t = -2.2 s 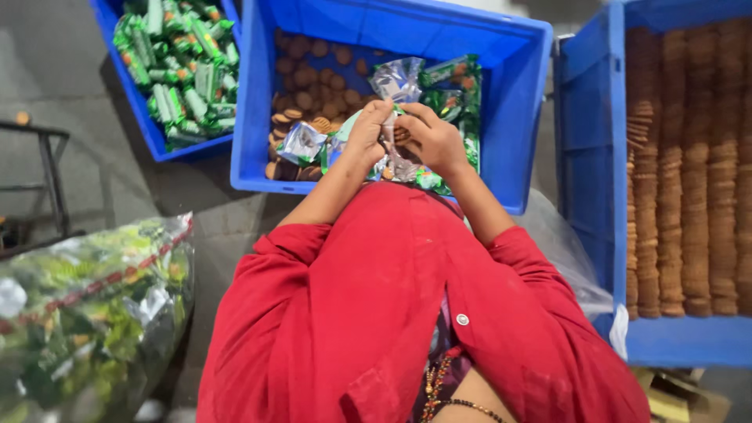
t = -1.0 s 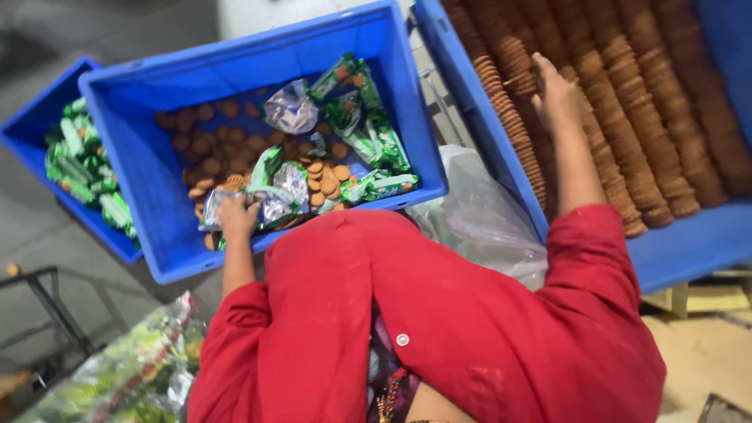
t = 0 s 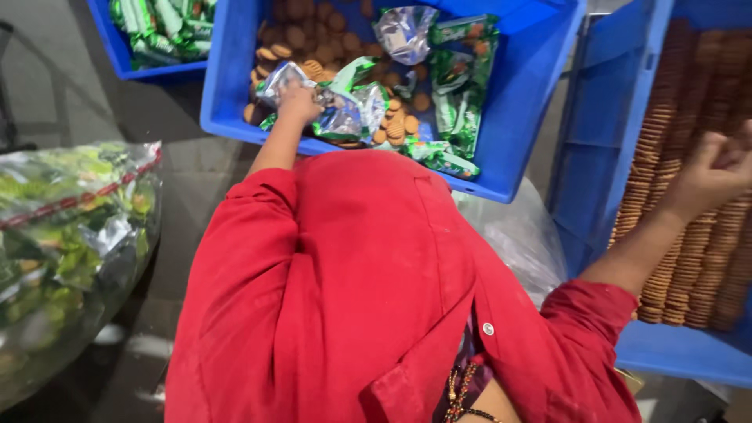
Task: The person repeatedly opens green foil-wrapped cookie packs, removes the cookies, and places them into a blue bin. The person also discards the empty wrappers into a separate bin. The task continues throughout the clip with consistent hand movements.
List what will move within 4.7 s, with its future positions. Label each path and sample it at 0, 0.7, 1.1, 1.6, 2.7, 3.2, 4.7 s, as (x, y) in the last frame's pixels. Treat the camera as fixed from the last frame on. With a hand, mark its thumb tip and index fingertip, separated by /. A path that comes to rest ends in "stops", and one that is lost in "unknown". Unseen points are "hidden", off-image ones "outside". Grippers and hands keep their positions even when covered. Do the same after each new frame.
opened silver and green foil wrapper: (335, 114) (354, 100) (360, 110) (355, 69) (355, 69) hidden hidden
crumpled silver foil wrapper: (280, 85) (261, 42) (308, 55) stops
green foil cookie pack: hidden (426, 113) (407, 104) (405, 97) (387, 103) (328, 56) (339, 70)
left hand: (321, 113)/(315, 103) (301, 107)/(288, 66) (339, 125)/(352, 119) (393, 97)/(402, 92) (391, 90)/(384, 66) (325, 18)/(332, 22) (320, 89)/(300, 46)
right hand: (706, 134)/(746, 118) (417, 127)/(438, 116) (407, 127)/(422, 106) (413, 102)/(406, 94) (413, 97)/(415, 94) (352, 147)/(357, 141) (407, 137)/(403, 128)

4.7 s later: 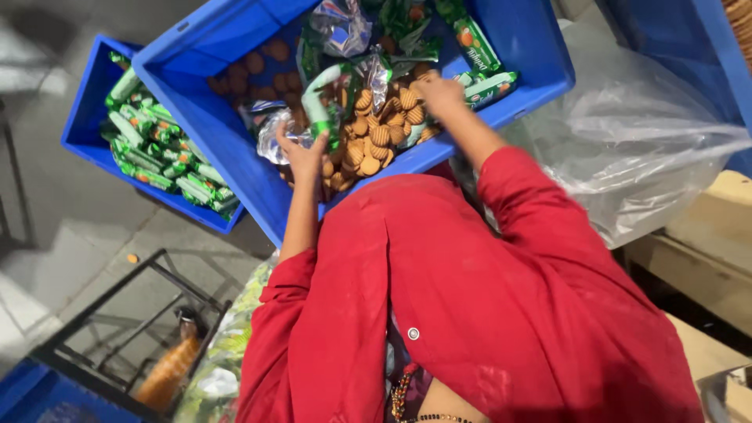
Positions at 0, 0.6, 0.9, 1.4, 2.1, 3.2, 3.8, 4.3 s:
green foil cookie pack: hidden (359, 101) (348, 98) (350, 94) (293, 99) (349, 116) (322, 143) (348, 106)
left hand: (321, 130)/(282, 116) (351, 101)/(354, 78) (333, 92)/(337, 70) (345, 83)/(334, 62) (273, 82)/(270, 76) (345, 120)/(333, 96) (309, 142)/(300, 140) (330, 104)/(321, 85)
right hand: (424, 92)/(415, 87) (361, 89)/(363, 73) (362, 75)/(365, 65) (367, 91)/(368, 84) (352, 155)/(352, 153) (359, 123)/(367, 124) (418, 89)/(418, 87) (407, 93)/(417, 65)

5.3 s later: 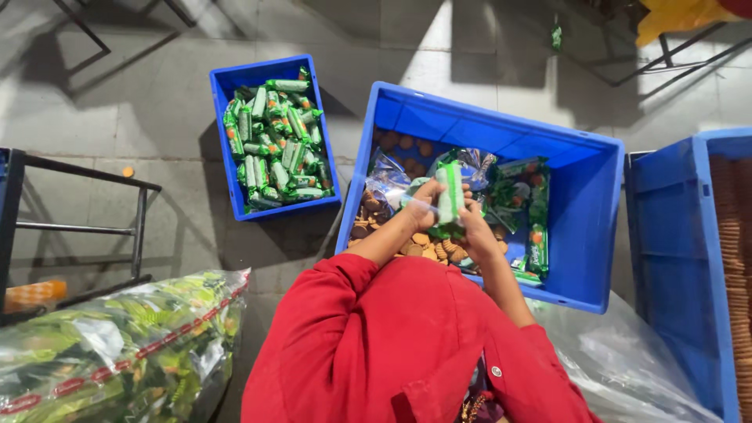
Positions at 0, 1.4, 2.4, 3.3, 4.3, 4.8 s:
green foil cookie pack: (449, 194) (445, 207) (440, 221) (431, 213) stops
long green foil cookie pack: (538, 223) (538, 223) (538, 223) (538, 223) (549, 225) (528, 194)
left hand: (441, 186)/(458, 181) (450, 193)/(449, 187) (453, 200)/(458, 200) (446, 206)/(445, 195) (430, 215)/(425, 198) (467, 209)/(473, 215)
right hand: (463, 207)/(460, 202) (468, 199)/(469, 198) (454, 212)/(452, 209) (438, 214)/(440, 212) (516, 258)/(532, 255) (508, 242)/(509, 228)

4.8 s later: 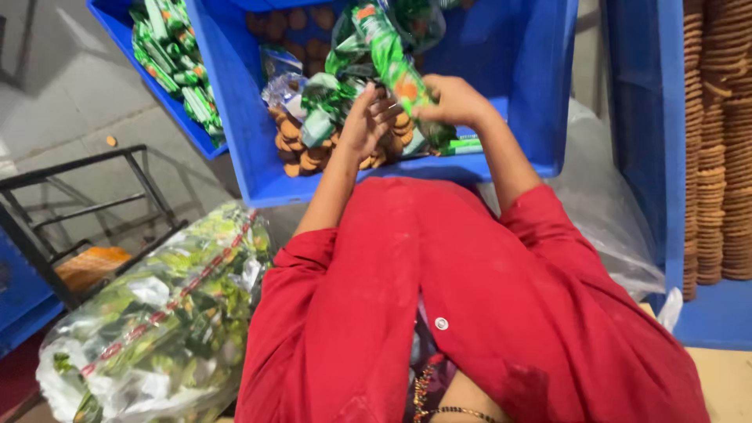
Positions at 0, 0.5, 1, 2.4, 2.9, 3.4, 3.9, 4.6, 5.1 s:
long green foil cookie pack: (394, 61) (325, 79) (322, 74) (307, 1) (397, 102) (400, 119) (388, 106) (386, 102) (393, 94)
left hand: (367, 86)/(382, 88) (322, 60)/(315, 49) (320, 68)/(312, 28) outside (390, 83)/(405, 77) (396, 99)/(397, 85) (384, 95)/(370, 78) (369, 88)/(383, 83) (399, 100)/(402, 87)
right hand: (417, 116)/(417, 96) (383, 157)/(383, 126) (383, 97)/(373, 88) (394, 151)/(389, 145) (400, 105)/(396, 99) (412, 109)/(411, 114) (378, 135)/(388, 135) (400, 118)/(406, 110) (401, 96)/(401, 91)

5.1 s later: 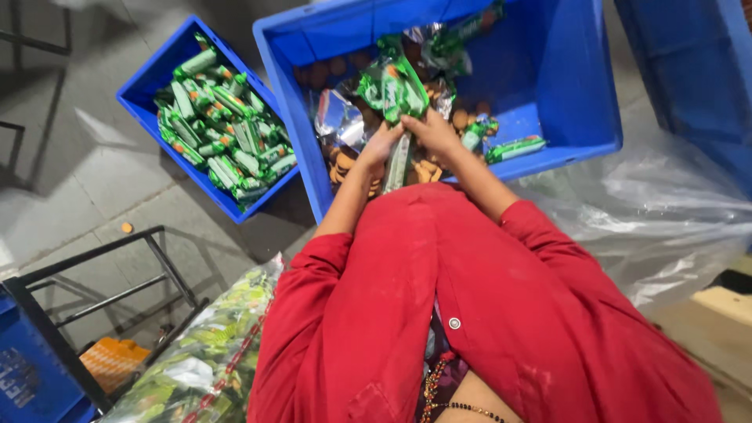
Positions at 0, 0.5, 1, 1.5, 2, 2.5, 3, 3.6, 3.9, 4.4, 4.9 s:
long green foil cookie pack: (397, 118) (398, 137) (400, 127) (397, 138) (395, 106) (412, 122) (419, 132) hidden hidden hidden hidden
stack of round cookies: hidden hidden (376, 131) (374, 138) (381, 119) (380, 126) (396, 131) (403, 127) (422, 112) (494, 103) (750, 113)
left hand: (404, 123)/(406, 113) (375, 111)/(387, 114) (339, 102)/(362, 104) (331, 109)/(368, 103) (385, 112)/(379, 109) (363, 111)/(384, 109) (376, 109)/(405, 115) (384, 103)/(413, 106) (394, 112)/(405, 96) (335, 148)/(316, 133) (357, 178)/(340, 163)
right hand: (405, 118)/(405, 115) (400, 130)/(396, 130) (447, 109)/(445, 119) (434, 120)/(436, 114) (399, 128)/(405, 124) (426, 117)/(438, 106) (403, 155)/(407, 88) (407, 156)/(409, 93) (422, 135)/(417, 95) (490, 143)/(496, 67) (746, 149)/outside

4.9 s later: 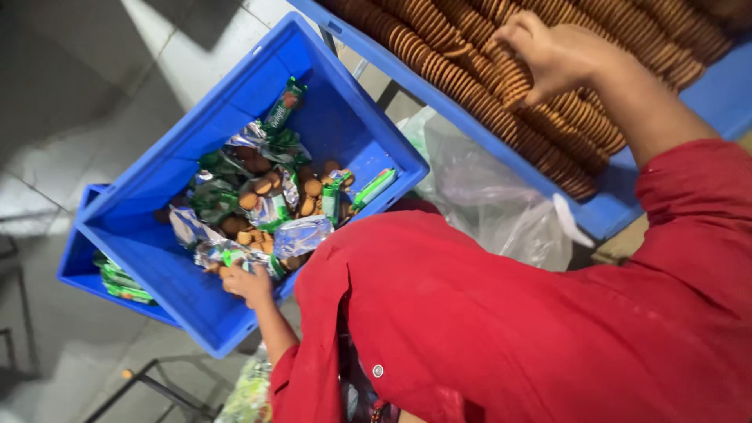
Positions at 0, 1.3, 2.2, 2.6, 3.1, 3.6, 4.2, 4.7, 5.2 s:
stack of round cookies: (510, 74) (481, 66) hidden hidden hidden hidden hidden hidden hidden
green foil cookie pack: (331, 200) (331, 200) (331, 200) (348, 227) (256, 237) (249, 269) (232, 278) (236, 274) (223, 238)
left hand: (256, 259)/(233, 255) (273, 260)/(260, 259) (261, 266)/(255, 259) (254, 254)/(248, 243) (280, 228)/(261, 207) (270, 212)/(291, 197) (259, 220)/(249, 198) (264, 211)/(255, 200) (206, 200)/(221, 185)
right hand: (526, 104)/(499, 33) (524, 79)/(479, 31) (323, 209)/(320, 213) (375, 219)/(375, 202) (303, 226)/(295, 206) (296, 223)/(272, 215) (263, 229)/(256, 229) (259, 227)/(257, 227) (278, 266)/(261, 264)

